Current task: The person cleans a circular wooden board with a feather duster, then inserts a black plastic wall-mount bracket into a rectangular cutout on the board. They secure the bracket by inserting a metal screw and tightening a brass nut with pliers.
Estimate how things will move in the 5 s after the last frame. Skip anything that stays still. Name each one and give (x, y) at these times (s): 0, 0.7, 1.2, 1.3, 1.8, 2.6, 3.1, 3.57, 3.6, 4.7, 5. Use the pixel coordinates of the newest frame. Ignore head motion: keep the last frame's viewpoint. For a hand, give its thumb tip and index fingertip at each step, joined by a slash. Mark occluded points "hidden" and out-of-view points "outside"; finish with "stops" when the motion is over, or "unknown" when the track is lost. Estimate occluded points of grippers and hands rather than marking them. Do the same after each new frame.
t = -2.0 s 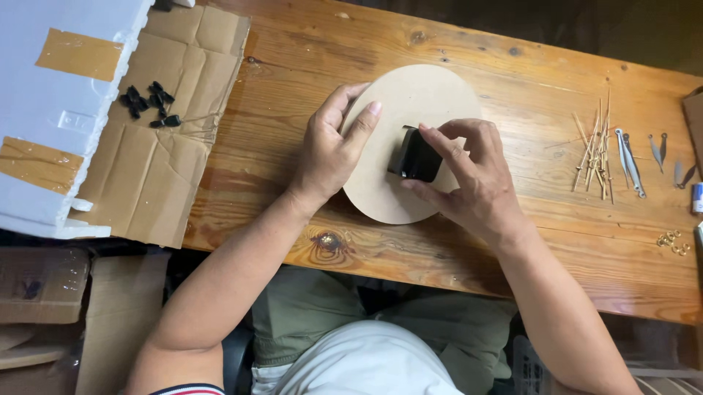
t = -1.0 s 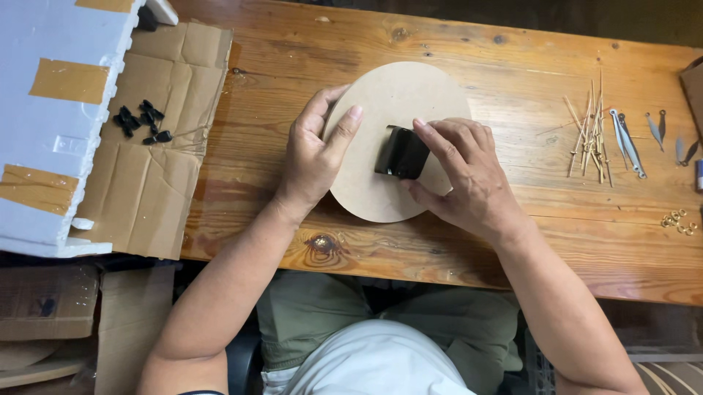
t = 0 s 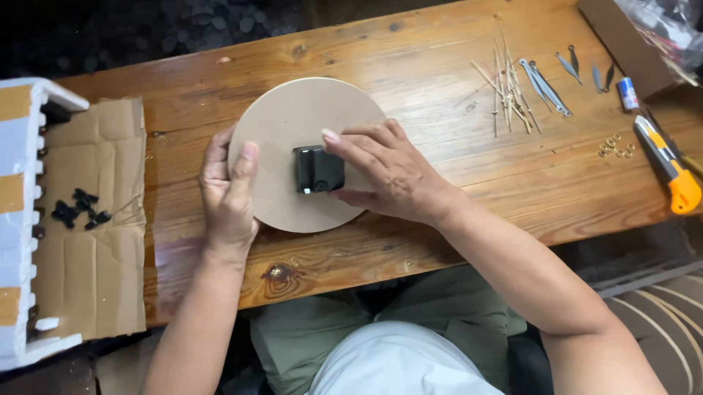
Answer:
round wooden board: (311, 155) (312, 153) (317, 155) (315, 155) (290, 132) (287, 135) (290, 137) (292, 135) (292, 135) (308, 144) (307, 149)
black square plastic bracket: (319, 169) (322, 168) (322, 171) (321, 171) (354, 141) (315, 140) (312, 144) (312, 143) (312, 143) (312, 164) (311, 168)
left hand: (248, 145)/(247, 127) (246, 150)/(246, 134) (269, 155)/(267, 143) (269, 154)/(265, 140) (240, 144)/(233, 124) (249, 153)/(236, 136) (273, 155)/(254, 134) (268, 153)/(255, 132) (268, 153)/(255, 132) (297, 171)/(253, 151) (293, 172)/(246, 164)
right hand: (333, 188)/(325, 135) (339, 188)/(336, 131) (334, 190)/(321, 149) (334, 190)/(319, 151) (344, 172)/(372, 118) (301, 173)/(340, 130) (297, 176)/(333, 135) (302, 174)/(335, 132) (304, 171)/(335, 131) (330, 148)/(357, 67) (331, 152)/(359, 78)

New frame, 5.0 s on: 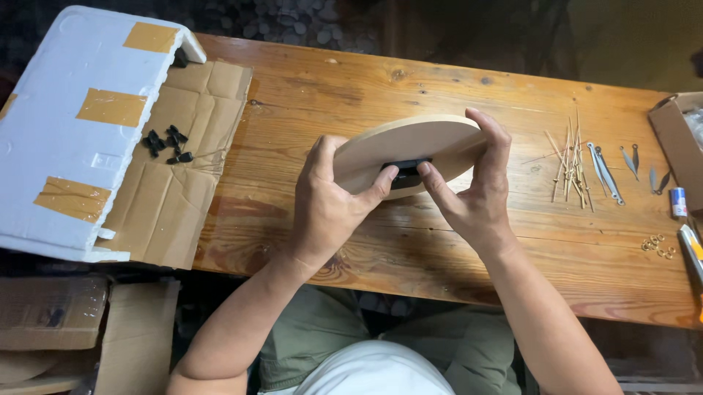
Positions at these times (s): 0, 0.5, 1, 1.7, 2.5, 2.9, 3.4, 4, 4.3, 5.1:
round wooden board: (410, 155) (411, 161) (402, 161) (404, 169) (408, 195) (411, 217) (418, 235) (413, 248) (420, 247) (428, 200)
black square plastic bracket: (406, 172) (406, 178) (394, 179) (398, 183) (405, 204) hidden hidden hidden hidden hidden
left hand: (391, 170)/(354, 150) (393, 173)/(350, 163) (394, 195)/(324, 132) (395, 196)/(326, 142) (395, 211)/(339, 179) (388, 224)/(342, 214) (367, 232)/(348, 237) (333, 254)/(336, 260) (338, 264)/(350, 268) (392, 250)/(396, 211)
right hand: (422, 165)/(479, 111) (420, 170)/(477, 124) (413, 171)/(467, 127) (412, 190)/(473, 134) (418, 206)/(476, 174) (431, 227)/(483, 224) (493, 265)/(495, 248) (538, 281)/(549, 220) (523, 221)/(504, 194) (471, 197)/(468, 196)

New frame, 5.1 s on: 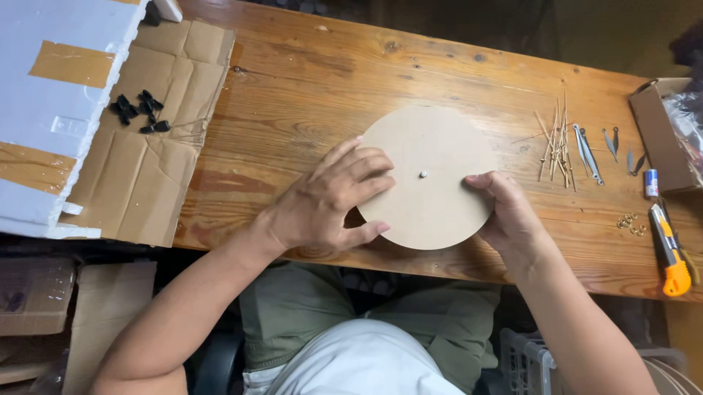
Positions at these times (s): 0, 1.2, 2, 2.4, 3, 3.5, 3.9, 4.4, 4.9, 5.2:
left hand: (387, 226)/(391, 187) (422, 207)/(419, 176) (415, 215)/(408, 192) (416, 216)/(409, 194) (412, 217)/(419, 195) (424, 222)/(421, 196) (425, 229)/(419, 196) (420, 222)/(415, 199) stops
right hand: (464, 174)/(461, 174) (460, 175)/(459, 168) (427, 199)/(422, 191) (427, 203)/(421, 193) (430, 203)/(420, 193) (433, 196)/(428, 190) (435, 196)/(441, 197) (631, 232)/(622, 212) (623, 249)/(618, 222) (628, 249)/(621, 225)

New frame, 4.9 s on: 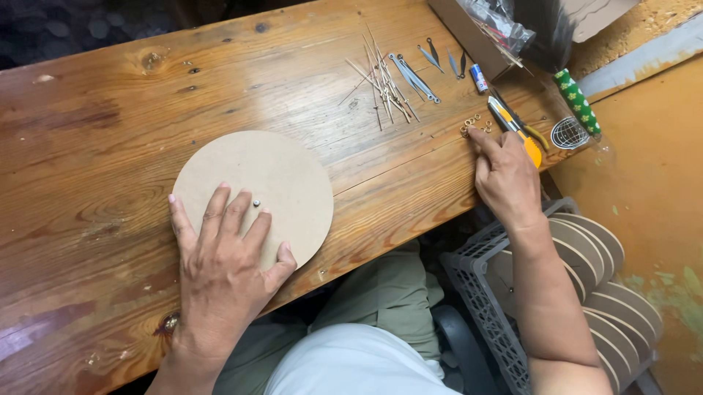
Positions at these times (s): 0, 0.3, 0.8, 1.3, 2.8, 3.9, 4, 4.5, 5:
right hand: (484, 152)/(471, 128) (488, 150)/(474, 131) (484, 148)/(474, 130) (486, 144)/(482, 134) (474, 132)/(479, 131) (265, 199)/(264, 196) (264, 200)/(262, 197) (261, 201)/(260, 197) (268, 197)/(266, 194)

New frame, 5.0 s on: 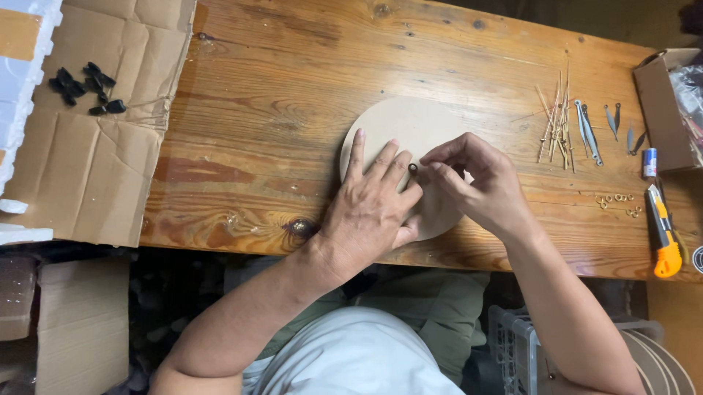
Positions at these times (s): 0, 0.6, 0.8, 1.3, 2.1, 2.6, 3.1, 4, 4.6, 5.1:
left hand: (415, 221)/(408, 194) (419, 215)/(410, 189) (419, 217)/(413, 184) (417, 220)/(413, 186) (416, 225)/(414, 187) (416, 223)/(411, 182) (413, 226)/(414, 183) (413, 226)/(415, 184) (413, 227)/(416, 180) (412, 222)/(411, 185)
right hand: (432, 167)/(431, 164) (436, 176)/(440, 174) (437, 170)/(436, 165) (418, 164)/(416, 163) (426, 174)/(426, 164) (420, 174)/(420, 163) (414, 175)/(417, 163) (415, 172)/(416, 160) (415, 175)/(419, 171) (423, 171)/(423, 163)

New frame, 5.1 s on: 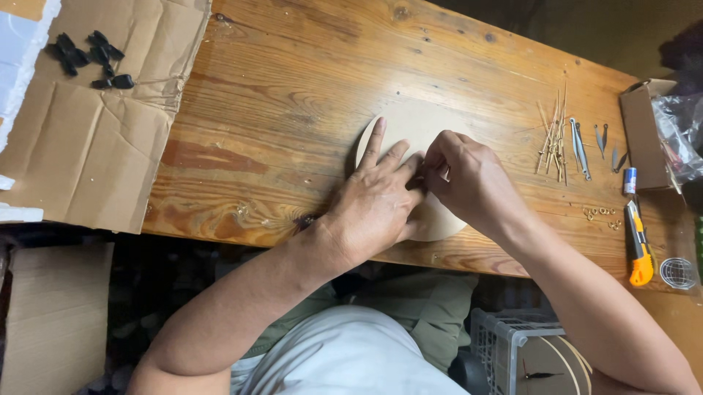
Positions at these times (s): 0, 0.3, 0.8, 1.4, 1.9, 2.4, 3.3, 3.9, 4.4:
right hand: (434, 174)/(436, 166) (439, 172)/(440, 162) (428, 177)/(432, 169) (440, 170)/(442, 159) (427, 177)/(431, 169) (433, 174)/(434, 163) (431, 172)/(429, 164) (453, 185)/(458, 174) (598, 200)/(600, 196)

